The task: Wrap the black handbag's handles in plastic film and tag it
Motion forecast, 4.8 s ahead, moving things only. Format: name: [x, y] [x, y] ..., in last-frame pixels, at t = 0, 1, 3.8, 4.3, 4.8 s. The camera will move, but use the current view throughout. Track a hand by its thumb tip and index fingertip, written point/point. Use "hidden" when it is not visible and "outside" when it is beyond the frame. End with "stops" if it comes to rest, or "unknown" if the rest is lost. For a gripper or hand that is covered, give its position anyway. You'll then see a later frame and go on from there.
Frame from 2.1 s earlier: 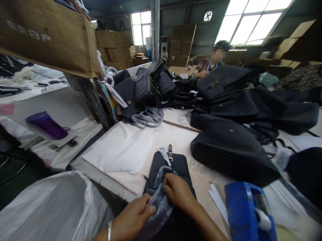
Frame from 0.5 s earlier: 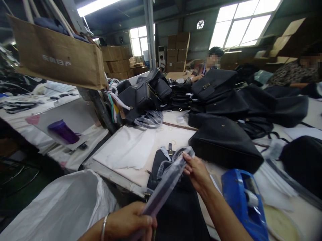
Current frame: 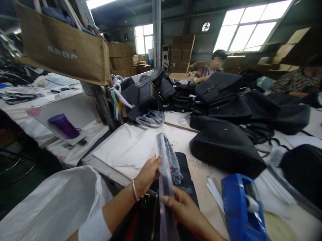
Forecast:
black handbag with plastic-wrapped handles: [164, 211] [174, 208] [174, 197] hidden hidden
small white tissue paper sheet: hidden hidden [273, 196] [222, 203] [173, 209]
left hand: [163, 155]/[167, 161] [153, 197]/[157, 195] unknown
right hand: [162, 197]/[160, 197] [198, 187]/[193, 179] [273, 203]/[278, 196] unknown

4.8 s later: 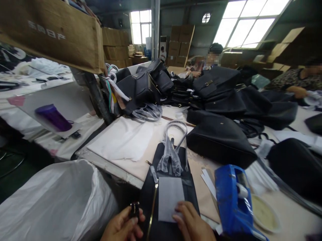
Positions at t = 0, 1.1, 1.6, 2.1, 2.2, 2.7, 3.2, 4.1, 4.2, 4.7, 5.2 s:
small white tissue paper sheet: [171, 199] [141, 210] [137, 208] [135, 206] [137, 206] [141, 204] [139, 206] [143, 207] stops
right hand: [177, 218]/[176, 212] [153, 218]/[144, 212] [140, 222]/[134, 201] [143, 206]/[135, 199] [142, 207]/[137, 198] [141, 197]/[142, 197] [146, 190]/[148, 198] [150, 192]/[148, 189] [150, 192]/[148, 189] [150, 194]/[149, 189] [150, 198]/[149, 192]

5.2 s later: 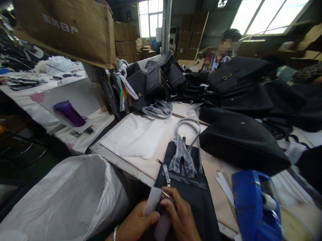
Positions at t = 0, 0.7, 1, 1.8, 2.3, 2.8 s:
small white tissue paper sheet: [158, 210] [159, 210] [158, 207] [158, 206] [159, 207] [165, 206]
left hand: [161, 217]/[168, 212] [162, 205]/[168, 200] [157, 201]/[165, 202] [164, 209]/[169, 203] [162, 203]/[168, 207] [166, 207]/[169, 204]
right hand: [164, 200]/[162, 193] [166, 197]/[163, 191] [170, 200]/[164, 194] [164, 196]/[168, 205] [168, 197]/[166, 203] [169, 194]/[172, 203]

